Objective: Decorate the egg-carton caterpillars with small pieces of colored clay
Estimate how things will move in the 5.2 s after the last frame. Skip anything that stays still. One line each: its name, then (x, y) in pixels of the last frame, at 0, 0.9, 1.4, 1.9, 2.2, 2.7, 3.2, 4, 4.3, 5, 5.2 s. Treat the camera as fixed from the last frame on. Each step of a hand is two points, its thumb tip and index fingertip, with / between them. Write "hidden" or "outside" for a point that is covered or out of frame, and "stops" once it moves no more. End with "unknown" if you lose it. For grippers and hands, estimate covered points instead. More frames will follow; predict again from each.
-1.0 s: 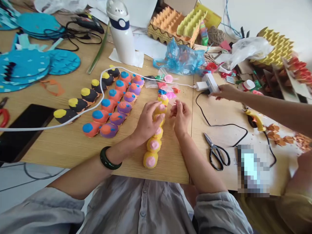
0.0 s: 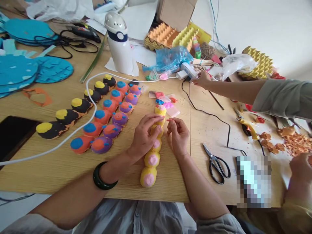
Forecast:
small bag of green clay: (153, 76) (153, 76) (153, 76) (153, 76) (151, 75) (162, 87) stops
small bag of pale pink clay: (165, 75) (162, 76) (165, 86) (168, 97) stops
small piece of red clay: (164, 118) (159, 118) (159, 117) (159, 117) (158, 117) (158, 118) (158, 117) (152, 113) (148, 109) (155, 116) (158, 118)
left hand: (160, 125)/(165, 119) (157, 117)/(161, 118) (157, 117)/(160, 117) (156, 116)/(159, 118) (157, 117)/(160, 117) (157, 117)/(160, 119) (157, 117)/(160, 118) (149, 112)/(152, 112) (145, 109)/(147, 109) (153, 115)/(155, 115) (156, 118)/(159, 118)
right hand: (171, 120)/(168, 121) (162, 77)/(161, 76) unknown

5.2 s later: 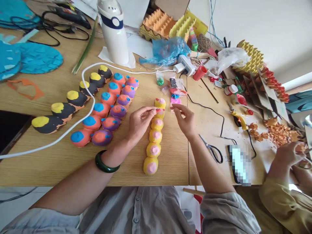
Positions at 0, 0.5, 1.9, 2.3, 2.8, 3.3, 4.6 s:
small piece of red clay: (158, 110) (168, 119) (168, 120) stops
left hand: (157, 110)/(159, 110) (162, 116)/(167, 111) (164, 119)/(170, 116) (166, 122)/(171, 122) (167, 122)/(170, 123) stops
right hand: (174, 108)/(170, 105) (169, 120)/(169, 119) (170, 120)/(168, 120) (172, 119)/(167, 124) (172, 119)/(167, 127) (171, 120)/(165, 126) (169, 121)/(166, 126)

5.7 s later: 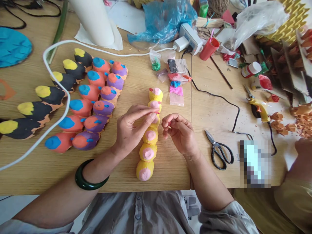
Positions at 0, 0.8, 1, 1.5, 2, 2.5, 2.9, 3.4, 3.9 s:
small piece of red clay: (157, 111) (162, 119) stops
left hand: (154, 114)/(160, 112) (160, 121)/(171, 111) (159, 118)/(167, 114) (161, 119)/(165, 121) (161, 118)/(164, 120) (159, 117)/(165, 117) (158, 116)/(160, 118) stops
right hand: (170, 124)/(167, 123) (163, 119)/(164, 121) (164, 118)/(166, 122) (161, 120)/(162, 124) (162, 119)/(162, 122) (163, 118)/(164, 122) (163, 121)/(165, 112) (162, 122)/(161, 118) (161, 123)/(161, 117)

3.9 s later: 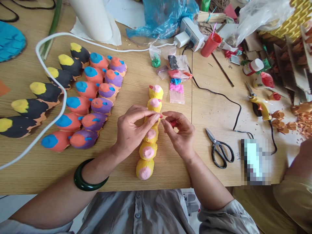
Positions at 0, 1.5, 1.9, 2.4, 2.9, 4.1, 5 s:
small piece of red clay: (161, 116) (163, 120) (163, 118) (161, 117) (161, 115) (150, 99) (152, 99)
left hand: (158, 115)/(161, 117) (158, 115)/(163, 117) (159, 116)/(162, 118) (158, 115)/(163, 113) (157, 113)/(159, 115) (149, 98)/(148, 102) (151, 98)/(150, 99)
right hand: (161, 121)/(161, 115) (165, 116)/(162, 124) (167, 115)/(161, 123) (159, 118)/(161, 120) (161, 117)/(160, 117) (163, 114)/(160, 115) (161, 116)/(158, 105)

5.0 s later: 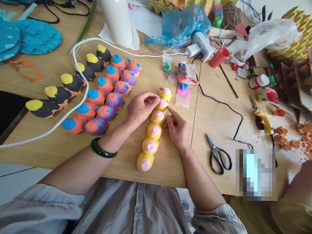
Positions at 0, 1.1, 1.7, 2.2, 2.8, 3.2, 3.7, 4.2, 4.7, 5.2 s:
small piece of red clay: hidden hidden hidden (181, 112) (174, 112) (170, 116) (170, 118) (169, 116) stops
left hand: (159, 99)/(158, 100) (154, 97)/(156, 95) (156, 110)/(155, 94) (156, 106)/(161, 101) (164, 112)/(171, 108) (167, 115)/(170, 117) (168, 116)/(169, 119) (166, 113)/(171, 115) (167, 114)/(169, 117) (167, 114)/(168, 116)
right hand: (166, 116)/(164, 106) (173, 110)/(169, 107) (172, 110)/(165, 106) (178, 113)/(178, 106) (178, 110)/(177, 101) (172, 115)/(169, 107) (172, 114)/(169, 110) (171, 115)/(169, 110) (170, 114)/(167, 117) (169, 116)/(170, 116)

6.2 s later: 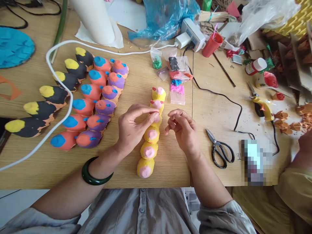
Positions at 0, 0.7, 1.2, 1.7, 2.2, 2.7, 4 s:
small piece of red clay: (159, 112) (163, 117) (163, 115) (161, 112) (163, 116) (163, 117) (160, 116)
left hand: (159, 113)/(159, 113) (162, 118)/(165, 118) (160, 116)/(165, 116) (158, 114)/(165, 113) (161, 116)/(165, 118) (163, 117)/(164, 118) (159, 114)/(160, 116)
right hand: (174, 112)/(170, 117) (163, 117)/(164, 119) (168, 114)/(165, 114) (165, 115)/(165, 119) (163, 117)/(164, 121) (162, 118)/(164, 122) (163, 120)/(159, 117)

